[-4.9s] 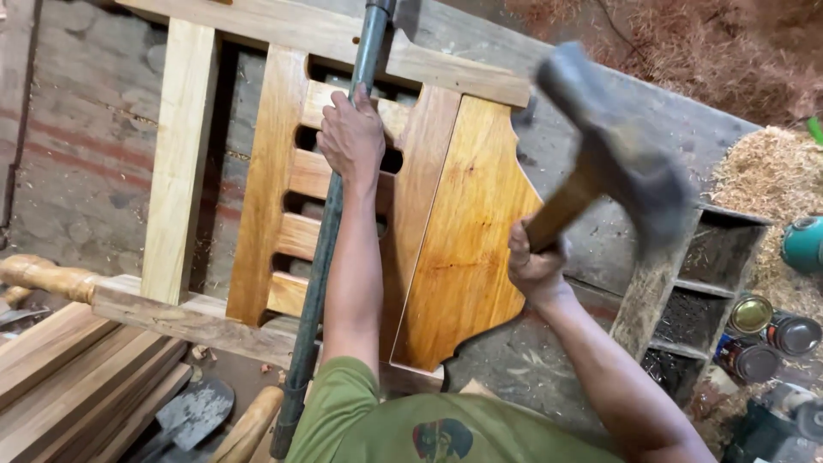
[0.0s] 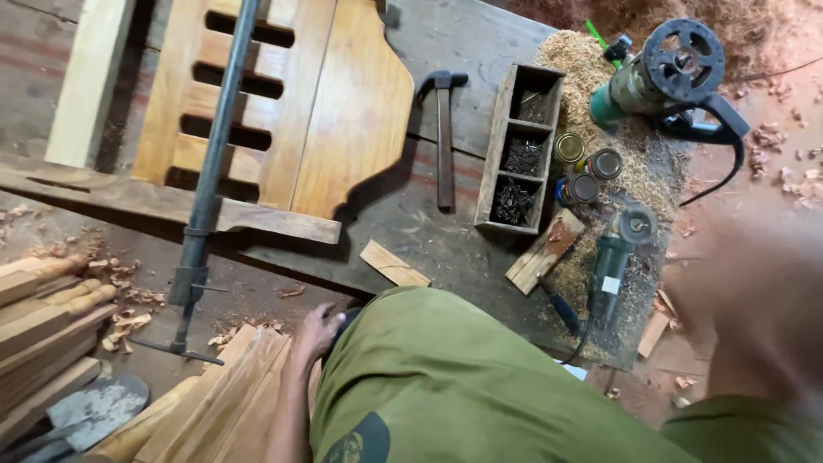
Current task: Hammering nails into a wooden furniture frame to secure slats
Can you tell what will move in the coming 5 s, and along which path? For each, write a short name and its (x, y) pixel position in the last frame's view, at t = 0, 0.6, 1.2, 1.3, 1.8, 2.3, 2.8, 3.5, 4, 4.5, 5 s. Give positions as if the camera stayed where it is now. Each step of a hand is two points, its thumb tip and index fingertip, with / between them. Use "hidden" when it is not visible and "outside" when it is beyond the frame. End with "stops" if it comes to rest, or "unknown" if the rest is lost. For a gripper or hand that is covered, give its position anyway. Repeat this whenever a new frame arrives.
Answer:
small bunch of dark nails: hidden hidden (408, 262) (407, 267) (365, 299) (330, 325) (420, 267) (403, 248) (401, 253) (439, 234) (332, 291)
left hand: (342, 318)/(336, 307) (346, 329)/(344, 325) (411, 272)/(414, 267) (406, 272)/(411, 272) (345, 301)/(347, 293) (328, 324)/(328, 320) (421, 270)/(425, 276) (407, 252)/(409, 251) (406, 255)/(409, 256) (432, 253)/(438, 232) (343, 284)/(340, 276)
right hand: (727, 178)/(632, 200) (522, 151)/(518, 154) (411, 251)/(419, 255) (410, 255)/(419, 257) (430, 259)/(449, 230) (437, 263)/(447, 234) (428, 266)/(425, 261) (529, 153)/(526, 153) (532, 152)/(536, 152) (457, 233)/(453, 236) (440, 241)/(455, 222)

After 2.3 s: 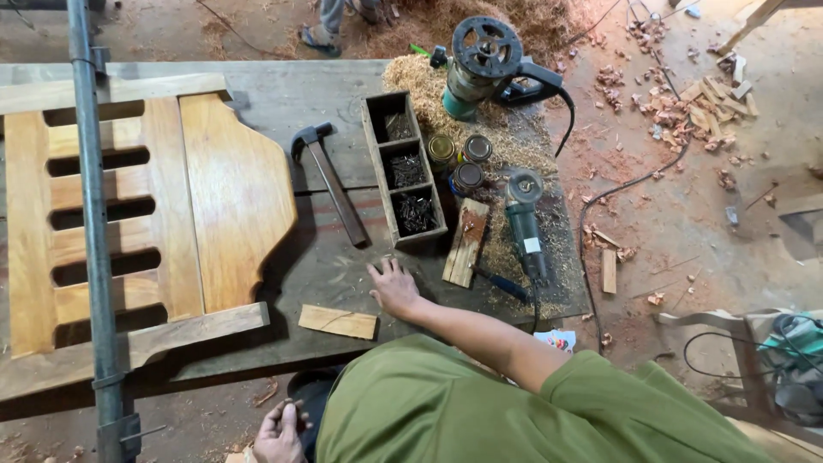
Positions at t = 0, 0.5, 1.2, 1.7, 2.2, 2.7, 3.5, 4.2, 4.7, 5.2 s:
claw hammer with wooden handle: (329, 176) (329, 176) (329, 176) (329, 176) (329, 176) (329, 176) (319, 165) (69, 230) (119, 260) (117, 289)
small bunch of dark nails: (293, 406) (345, 305) (330, 297) (328, 301) (349, 268) (266, 369) outside outside outside (3, 378)
left hand: (289, 406)/(289, 403) (350, 308)/(357, 312) (335, 298)/(338, 296) (333, 301)/(338, 301) (351, 288)/(346, 266) (274, 357)/(269, 351) (4, 457)/(0, 449) outside (1, 374)/outside (6, 371)/(2, 371)
right hand: (371, 296)/(368, 265) (349, 301)/(344, 298) (408, 164)/(406, 166) (407, 163)/(411, 161) (365, 259)/(363, 264) (363, 274)/(368, 251) (338, 211)/(353, 204) (118, 317)/(149, 319) (170, 315)/(186, 312) (174, 317)/(187, 307)

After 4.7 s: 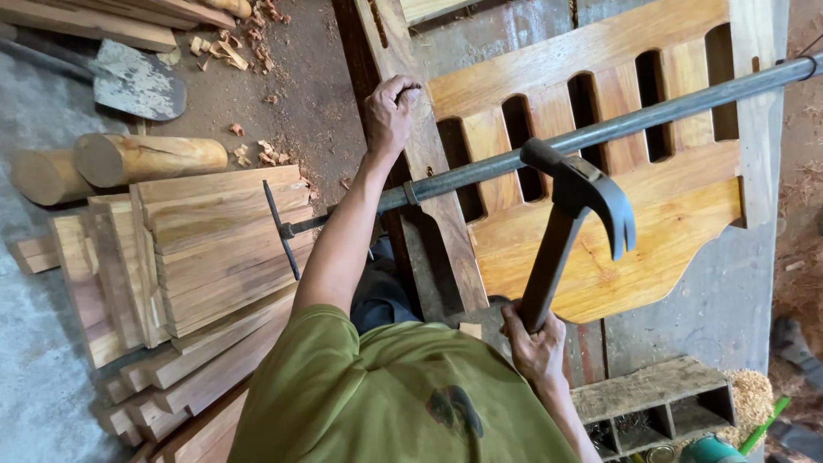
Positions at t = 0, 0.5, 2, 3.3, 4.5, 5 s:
claw hammer with wooden handle: (563, 229) (523, 213) (469, 138) (469, 128) (540, 156) (490, 130)
left hand: (416, 90)/(418, 88) (417, 87)/(418, 85) (417, 89)/(421, 85) (416, 84)/(396, 75) (394, 172)/(389, 163) (394, 171)/(386, 160)
right hand: (507, 308)/(509, 315) (502, 300)/(512, 311) (478, 222)/(490, 227) (475, 222)/(490, 226) (471, 235)/(477, 242) (475, 229)/(487, 237)

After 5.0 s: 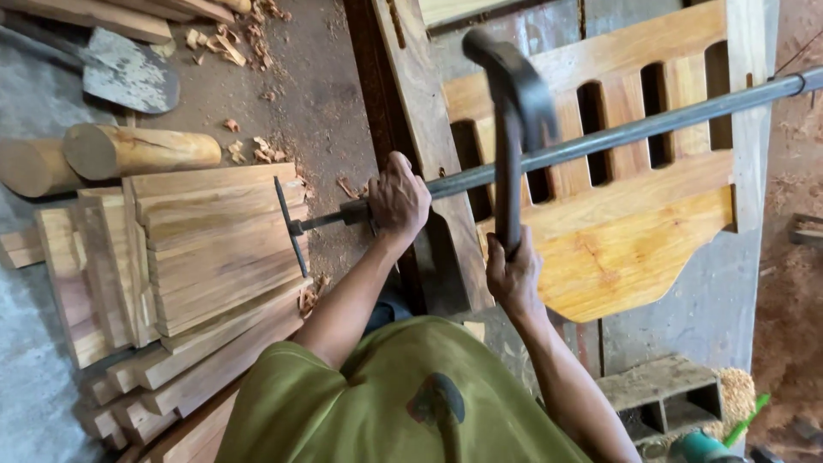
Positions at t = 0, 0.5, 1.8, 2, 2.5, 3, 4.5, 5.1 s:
claw hammer with wooden handle: (508, 139) (475, 142) (464, 156) (473, 154) (548, 239) (553, 384) (579, 452) (541, 358)
small bunch of dark nails: hidden hidden hidden hidden hidden hidden (641, 429) (421, 147)
left hand: (413, 176)/(406, 165) (415, 176)/(406, 165) (413, 177)/(409, 172) (414, 175)/(411, 168) (428, 119)/(436, 89) (446, 132)/(447, 125) (602, 431)/(640, 429) (436, 150)/(436, 150)
right hand: (494, 234)/(505, 242) (478, 229)/(493, 237) (472, 229)/(488, 238) (475, 232)/(487, 239) (521, 308)/(528, 312) (509, 421)/(524, 429) (641, 441)/(638, 440) (511, 381)/(523, 385)

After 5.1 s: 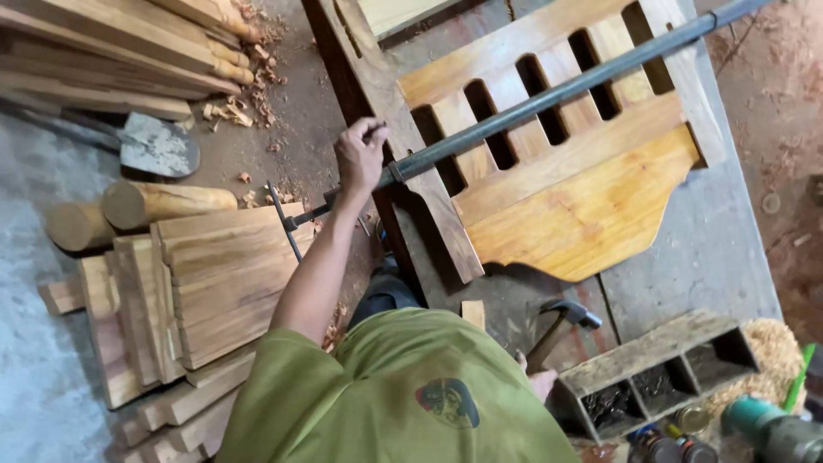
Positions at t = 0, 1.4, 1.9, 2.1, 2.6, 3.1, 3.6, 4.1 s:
claw hammer with wooden handle: (550, 338) (529, 192) (464, 160) (449, 136) (446, 130) (462, 123) (434, 118) (429, 131)
small bunch of dark nails: (375, 127) (390, 104) (393, 105) (394, 105) (392, 103) (363, 109) hidden hidden
left hand: (389, 128)/(389, 128) (398, 103)/(398, 98) (399, 104)/(401, 101) (397, 105)/(403, 101) (401, 100)/(402, 104) (370, 114)/(367, 104) (365, 153)/(351, 143) (365, 154)/(354, 145)
right hand: (523, 365)/(538, 370) (513, 269)/(517, 280) (480, 230)/(494, 235) (465, 210)/(480, 211) (456, 207)/(471, 206) (459, 208)/(475, 211) (452, 193)/(470, 202) (446, 193)/(464, 201)

